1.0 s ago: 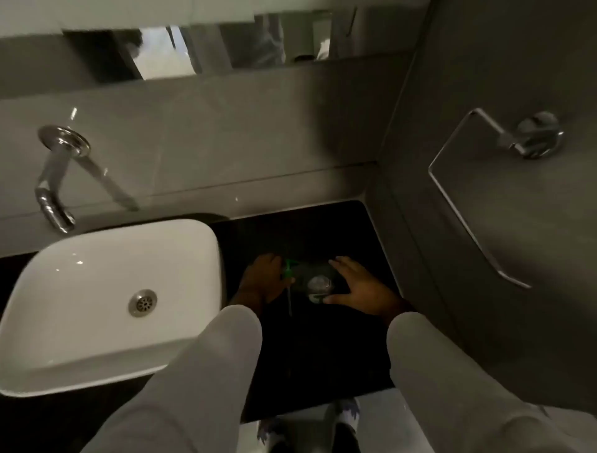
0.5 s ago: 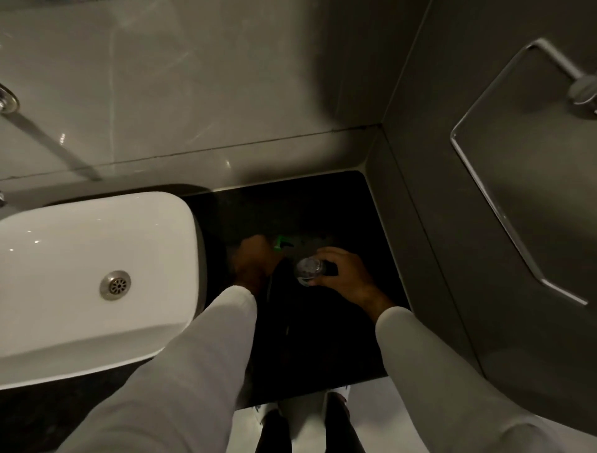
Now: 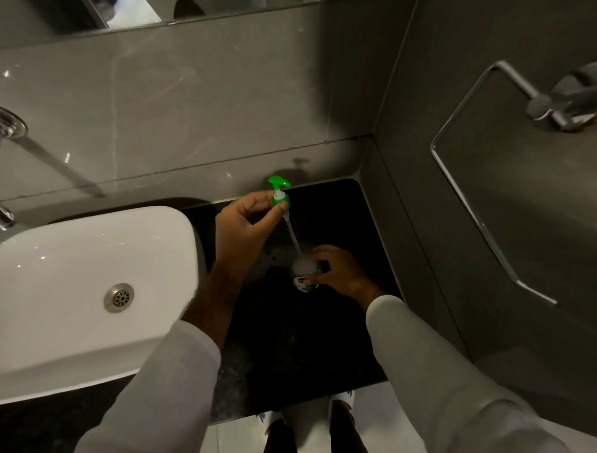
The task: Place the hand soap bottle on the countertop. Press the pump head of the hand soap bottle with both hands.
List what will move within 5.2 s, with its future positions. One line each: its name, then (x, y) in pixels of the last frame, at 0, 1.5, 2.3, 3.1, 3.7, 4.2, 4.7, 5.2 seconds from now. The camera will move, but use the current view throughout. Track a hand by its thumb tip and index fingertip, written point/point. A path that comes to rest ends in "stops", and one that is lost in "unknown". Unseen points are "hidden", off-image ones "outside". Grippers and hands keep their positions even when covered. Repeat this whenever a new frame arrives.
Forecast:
green soap pump head with tube: (281, 194) (301, 254) (304, 255) (301, 254) (304, 260) (305, 270) hidden hidden
clear hand soap bottle: (305, 273) (307, 276) (308, 277) (307, 276) (308, 277) (310, 281) stops
left hand: (280, 208)/(275, 195) (311, 269)/(292, 234) (305, 270)/(296, 240) (307, 266)/(302, 257) (307, 274)/(302, 267) (309, 283)/(301, 273) (309, 269)/(302, 267) (316, 271)/(307, 279)

